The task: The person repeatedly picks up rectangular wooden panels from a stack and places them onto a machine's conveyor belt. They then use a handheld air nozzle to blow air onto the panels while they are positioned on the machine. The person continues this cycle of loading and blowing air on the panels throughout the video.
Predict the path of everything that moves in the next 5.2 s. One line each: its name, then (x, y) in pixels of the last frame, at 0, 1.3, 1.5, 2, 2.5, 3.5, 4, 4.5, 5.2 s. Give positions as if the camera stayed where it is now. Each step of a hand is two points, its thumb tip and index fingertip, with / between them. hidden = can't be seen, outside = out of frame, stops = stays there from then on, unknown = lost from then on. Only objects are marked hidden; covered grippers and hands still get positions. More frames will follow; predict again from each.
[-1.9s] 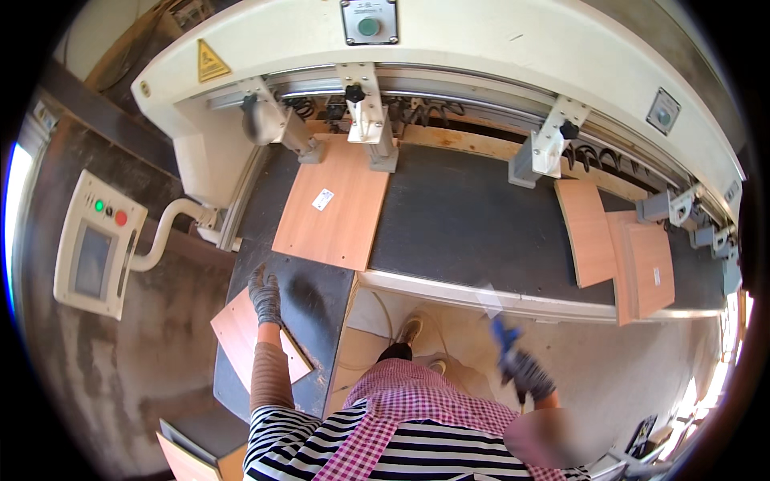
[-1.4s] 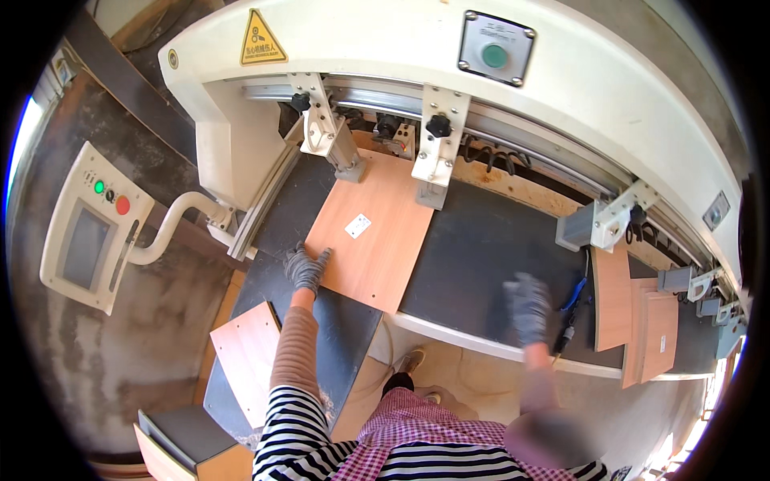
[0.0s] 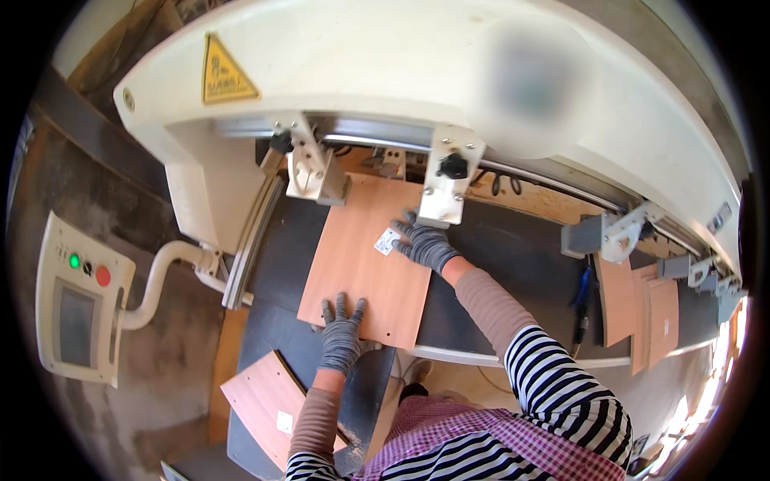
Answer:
blue and black air blow gun: (584, 301) (584, 301) (584, 301) (584, 301) (584, 301) (584, 301) (584, 301) (584, 301) (564, 304)
large wooden panel with white label: (371, 261) hidden hidden hidden hidden (344, 312) stops

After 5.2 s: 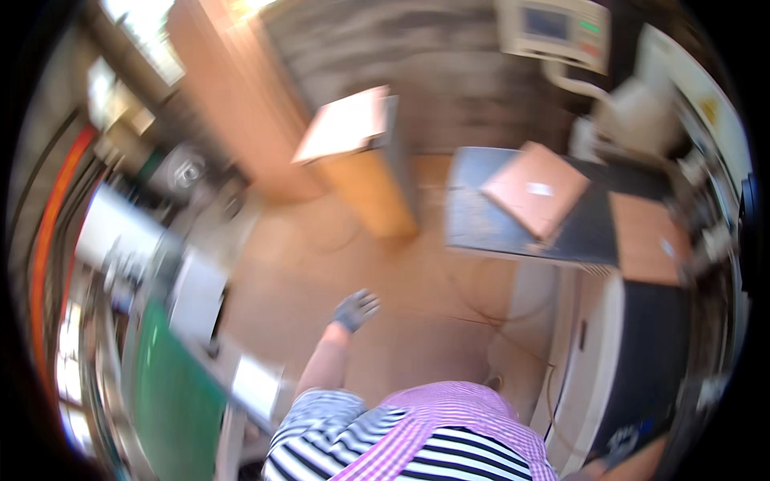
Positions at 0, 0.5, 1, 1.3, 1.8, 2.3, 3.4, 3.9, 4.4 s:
blue and black air blow gun: (628, 438) hidden hidden hidden (571, 473) (623, 350) outside outside (580, 416)
large wooden panel with white label: (650, 239) (650, 239) (650, 239) (650, 239) (650, 239) (629, 243) outside hidden hidden
small wooden panel with white label: (535, 190) (535, 190) (535, 190) (535, 190) (535, 190) (535, 190) (535, 190) (535, 190) (512, 212)
left hand: (357, 285)/(365, 284) (369, 383)/(377, 382) (350, 413)/(348, 419) (428, 445)/(433, 445) (505, 363)/(504, 360) (598, 211)/(590, 198) (580, 434)/(583, 431) (573, 469)/(585, 470) (490, 212)/(466, 201)
right hand: (618, 429)/(612, 433) (422, 379)/(427, 384) (323, 392)/(333, 387) (519, 429)/(529, 419) (556, 463)/(557, 459) (614, 350)/(612, 348) outside outside (573, 420)/(575, 418)

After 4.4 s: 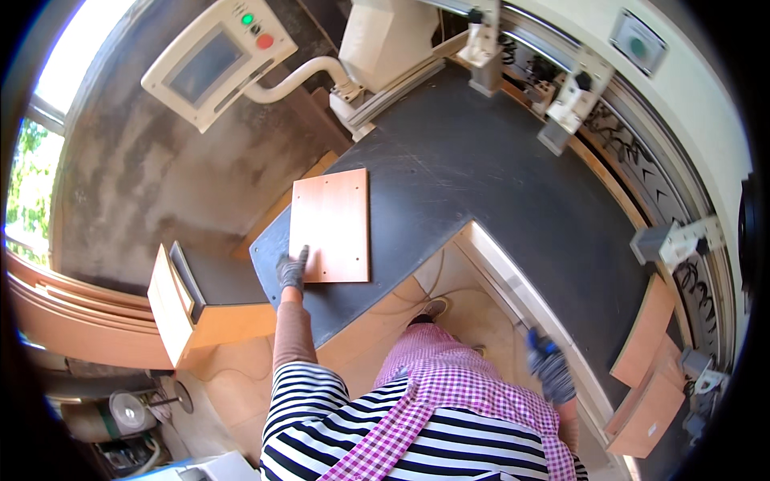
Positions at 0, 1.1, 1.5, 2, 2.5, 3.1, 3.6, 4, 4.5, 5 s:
blue and black air blow gun: (535, 345) (530, 277) (565, 257) (648, 169) (528, 357) (521, 449) (529, 346) (536, 360) (532, 355) (516, 346)
small wooden panel with white label: (331, 227) (489, 134) (495, 132) stops
left hand: (312, 249)/(290, 252) (468, 191)/(476, 151) (475, 188)/(482, 147) (460, 208)/(458, 167) (384, 193)/(369, 172) unknown
right hand: (535, 346)/(536, 340) (519, 281)/(518, 277) (547, 261)/(556, 255) (633, 185)/(649, 185) (519, 357)/(525, 350) (511, 447)/(512, 451) (507, 364)/(510, 347) (509, 369)/(513, 367) (507, 362)/(512, 359) (501, 360)/(502, 359)

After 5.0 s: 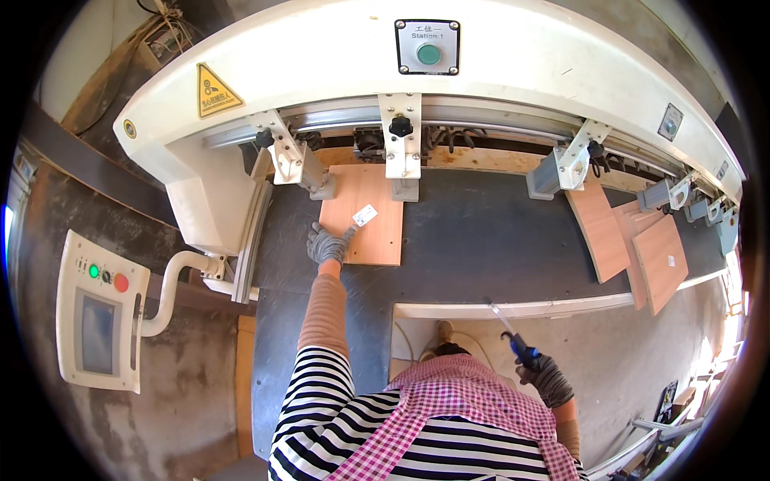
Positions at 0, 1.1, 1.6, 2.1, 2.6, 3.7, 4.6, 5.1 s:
blue and black air blow gun: (520, 348) (526, 328) (552, 312) (505, 167) (521, 238) (530, 386) (512, 360) (521, 347)
small wooden panel with white label: (362, 215) (381, 275) (360, 204) stops
left hand: (357, 231)/(314, 224) (385, 337)/(386, 289) (393, 248)/(374, 210) (410, 267)/(386, 231) (305, 327)/(272, 312) (349, 315)/(330, 292) (352, 326)/(329, 295) (353, 326)/(330, 295)
right hand: (519, 366)/(519, 364) (536, 337)/(535, 334) (546, 334)/(543, 329) (521, 204)/(529, 167) (519, 263)/(530, 241) (538, 396)/(537, 392) (508, 376)/(508, 370) (510, 360)/(512, 360)

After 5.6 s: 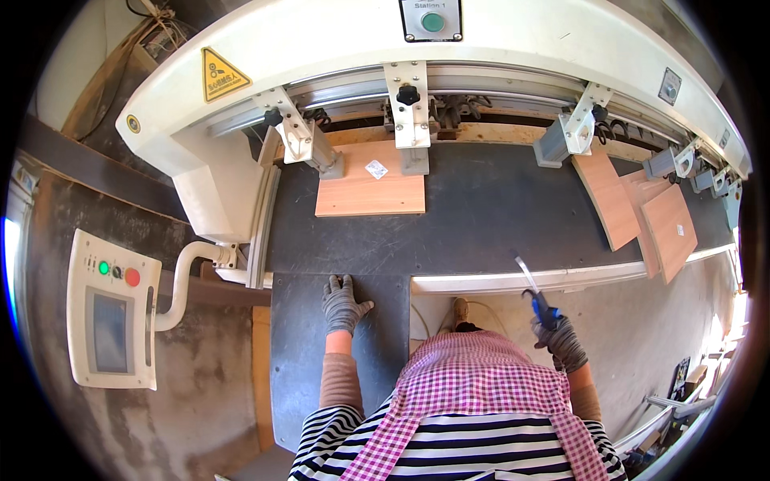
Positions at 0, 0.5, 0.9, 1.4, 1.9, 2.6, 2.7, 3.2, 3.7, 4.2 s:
blue and black air blow gun: (543, 311) (542, 314) (544, 308) (538, 298) (540, 296) (572, 259) (523, 278) (401, 211) (407, 247) (479, 237)
small wooden panel with white label: (371, 180) (371, 180) (371, 180) (371, 180) (371, 180) (371, 180) (371, 180) (369, 185) (373, 228) (371, 193)
right hand: (537, 322)/(538, 318) (533, 327)/(534, 322) (535, 323)/(537, 318) (531, 313)/(533, 311) (530, 310)/(531, 308) (557, 272)/(556, 271) (521, 291)/(518, 286) (405, 231)/(414, 214) (408, 268)/(414, 257) (469, 257)/(471, 248)

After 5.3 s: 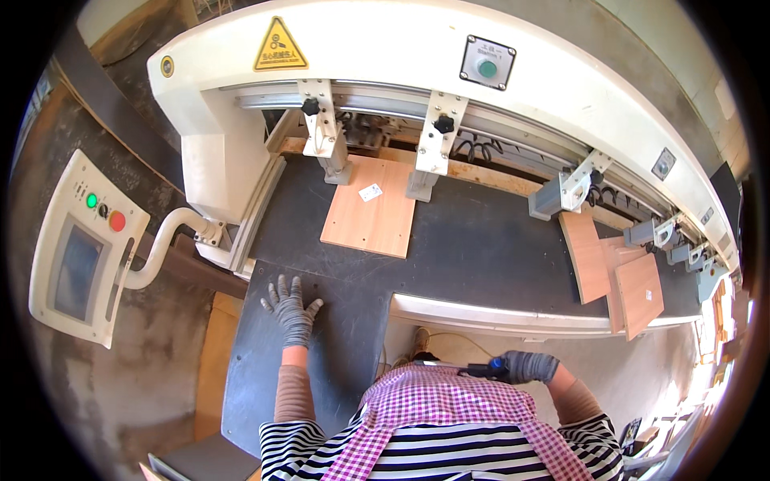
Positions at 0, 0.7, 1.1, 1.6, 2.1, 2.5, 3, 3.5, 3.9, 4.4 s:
blue and black air blow gun: (486, 370) (606, 359) (530, 383) (533, 344) (516, 341) (516, 320) (404, 240) (439, 276) (487, 275) (527, 184)
small wooden panel with white label: (371, 207) (371, 207) (371, 207) (371, 207) (371, 207) (371, 207) (375, 211) (360, 237) (373, 198) (370, 195)
left hand: (320, 306)/(297, 280) (363, 263)/(352, 241) (368, 259)/(356, 242) (373, 255)/(359, 245) (373, 256)/(359, 244) (351, 251)/(344, 242) (345, 248)/(325, 234) (373, 289)/(362, 249) (387, 244)/(377, 208) (385, 239)/(371, 205)
right hand: (498, 365)/(489, 352) (592, 374)/(598, 367) (528, 398)/(530, 396) (524, 359)/(526, 357) (513, 356)/(513, 350) (512, 320)/(514, 322) (398, 260)/(408, 249) (432, 288)/(430, 281) (475, 287)/(474, 280) (516, 193)/(527, 176)

